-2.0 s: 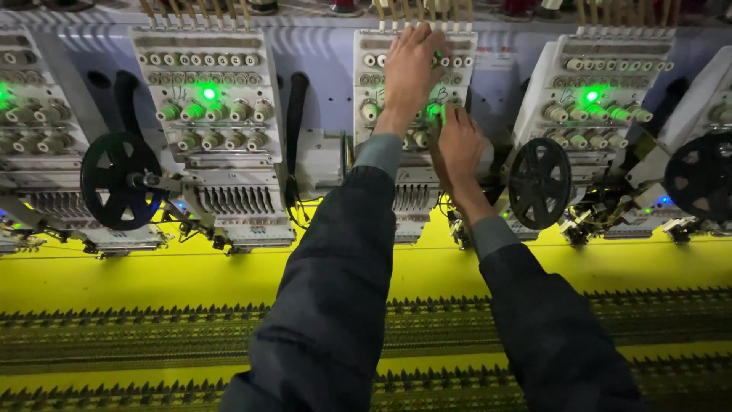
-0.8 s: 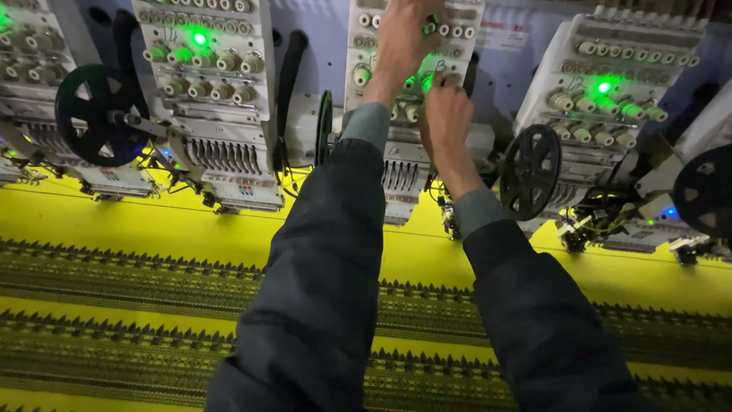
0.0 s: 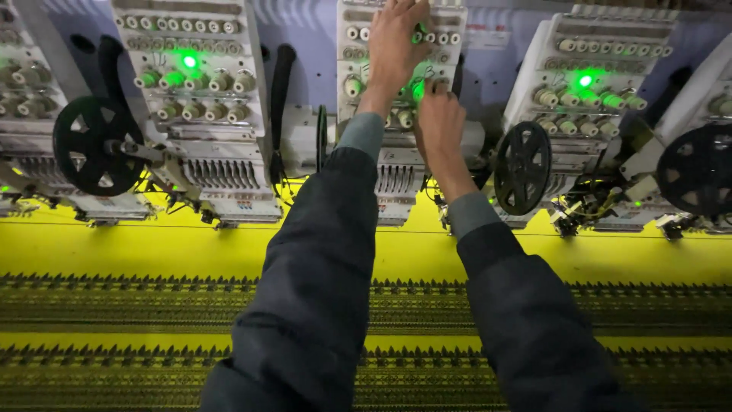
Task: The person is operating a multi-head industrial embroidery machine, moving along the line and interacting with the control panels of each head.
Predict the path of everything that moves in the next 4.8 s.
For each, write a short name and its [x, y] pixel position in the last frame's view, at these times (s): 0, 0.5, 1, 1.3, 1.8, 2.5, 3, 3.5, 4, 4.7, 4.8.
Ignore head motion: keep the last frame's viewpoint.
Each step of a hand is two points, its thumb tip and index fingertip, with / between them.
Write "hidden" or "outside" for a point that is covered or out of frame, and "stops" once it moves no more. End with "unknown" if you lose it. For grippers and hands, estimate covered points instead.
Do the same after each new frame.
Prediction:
left hand: [436, 33]/[426, 32] [433, 41]/[430, 29] [441, 42]/[425, 30] [435, 36]/[428, 27] [431, 40]/[428, 28] [436, 39]/[433, 29] [433, 36]/[437, 30] [421, 39]/[433, 30] [423, 41]/[433, 33] [437, 37]/[430, 23] [433, 39]/[427, 26]
right hand: [433, 95]/[432, 81] [435, 98]/[432, 78] [434, 97]/[431, 79] [435, 96]/[433, 80] [435, 99]/[432, 79] [431, 97]/[428, 107] [416, 109]/[436, 94] [439, 99]/[435, 84] [444, 103]/[439, 75] stops

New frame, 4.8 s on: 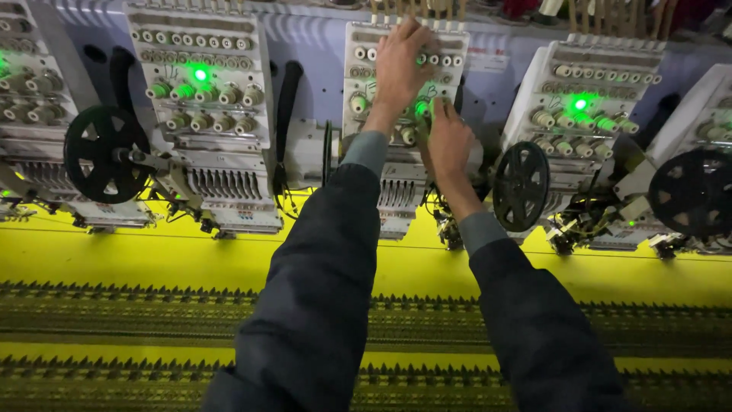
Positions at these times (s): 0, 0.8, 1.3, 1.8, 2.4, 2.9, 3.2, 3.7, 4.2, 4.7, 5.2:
cream thread tension knob: [443, 106] [443, 106] [444, 106] [444, 107] [445, 108] [445, 109] [445, 109] [444, 109] [444, 110] [379, 100] [379, 100]
left hand: [437, 61]/[433, 49] [442, 66]/[440, 49] [443, 67]/[442, 46] [439, 62]/[436, 57] [432, 62]/[439, 55] [437, 64]/[438, 55] [437, 67]/[436, 53] [437, 68]/[436, 54] [437, 66]/[435, 54] [431, 61]/[428, 51] [405, 65]/[407, 54]
right hand: [443, 118]/[439, 98] [441, 112]/[438, 97] [414, 108]/[442, 99] [436, 107]/[438, 98] [419, 115]/[434, 98] [411, 113]/[443, 98] [423, 117]/[437, 101] [411, 111]/[441, 98] [421, 118]/[435, 106] [414, 156]/[421, 140] [413, 162]/[415, 144]

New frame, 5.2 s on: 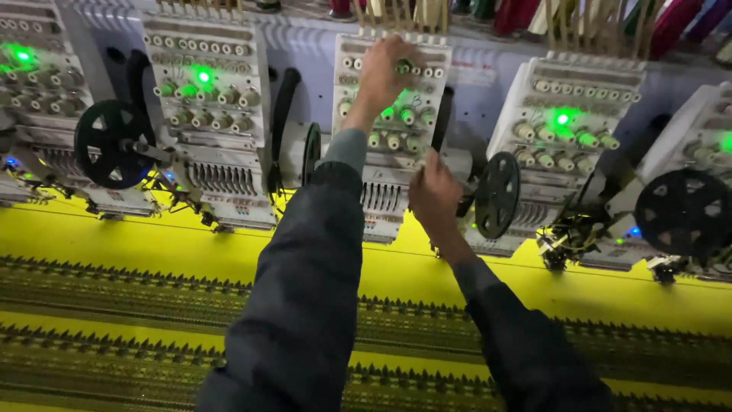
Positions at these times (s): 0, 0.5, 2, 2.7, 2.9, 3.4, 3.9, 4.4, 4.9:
cream thread tension knob: [610, 142] [610, 142] [535, 119] [543, 121] [541, 120] [531, 121] [532, 123] [528, 119] [524, 122]
left hand: [420, 76]/[421, 65] [384, 78]/[392, 60] [525, 84]/[523, 72] [524, 81]/[526, 71] [525, 82]/[519, 70] [525, 77]/[528, 68] [527, 81]/[523, 71] [517, 79]/[520, 72] [521, 86]/[520, 60]
right hand: [424, 169]/[426, 151] [461, 141]/[465, 130] [505, 138]/[513, 123] [495, 135]/[513, 121] [493, 127]/[515, 115] [511, 129]/[517, 114] [507, 124]/[516, 114] [510, 124]/[516, 110] [516, 122]/[516, 112]

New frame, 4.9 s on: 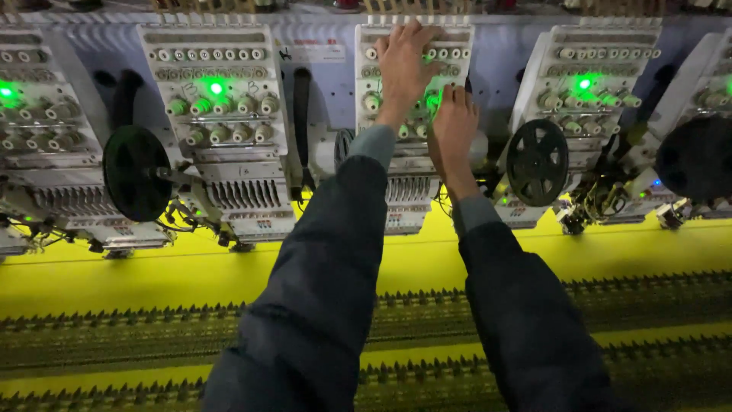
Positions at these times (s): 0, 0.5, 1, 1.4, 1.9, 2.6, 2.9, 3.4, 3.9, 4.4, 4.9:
left hand: [446, 59]/[439, 30] [441, 42]/[446, 40] [445, 45]/[442, 42] [441, 40]/[448, 39] [438, 52]/[440, 42] [439, 51]/[447, 40] [434, 56]/[438, 41] [470, 59]/[476, 54] [580, 78]/[613, 56] [596, 46]/[620, 36] [620, 59]/[627, 29]
right hand: [449, 100]/[448, 88] [445, 86]/[442, 91] [448, 129]/[451, 106] [451, 134]/[443, 102] [442, 101]/[438, 91] [438, 111]/[439, 123] [441, 118]/[442, 123] [524, 108]/[532, 100] [585, 130]/[586, 142] [615, 127]/[616, 97] [606, 108]/[619, 86]

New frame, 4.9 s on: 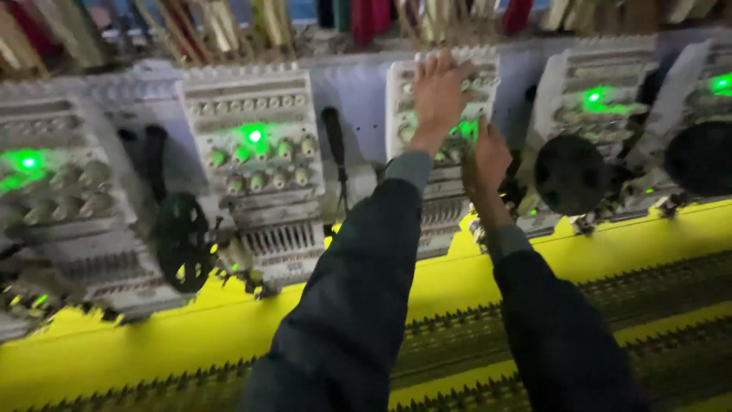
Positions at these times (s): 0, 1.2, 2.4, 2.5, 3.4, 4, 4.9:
left hand: [475, 91]/[472, 63] [462, 85]/[473, 76] [470, 97]/[471, 74] [453, 87]/[467, 68] [458, 80]/[468, 70] [461, 84]/[464, 78] [460, 87]/[476, 73]
right hand: [472, 138]/[480, 116] [480, 141]/[473, 115] [476, 124]/[474, 115] [473, 124]/[471, 116] [477, 132]/[474, 135] [475, 133]/[475, 141] [476, 129]/[476, 141]

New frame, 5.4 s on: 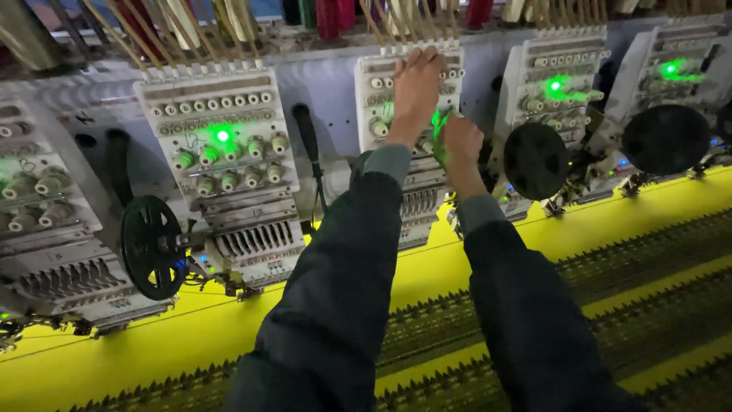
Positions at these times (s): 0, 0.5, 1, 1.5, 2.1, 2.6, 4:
cream thread tension knob: [455, 119] [456, 117] [456, 121] [456, 121] [429, 124] [429, 124] hidden
left hand: [428, 78]/[444, 69] [434, 76]/[443, 65] [435, 74]/[444, 69] [434, 83]/[443, 72] [447, 199]/[452, 167] [479, 383]/[487, 330] outside
right hand: [455, 123]/[454, 136] [463, 123]/[461, 117] [457, 123]/[450, 114] [445, 144]/[449, 108] [449, 199]/[456, 169] [498, 392]/[496, 344] unknown

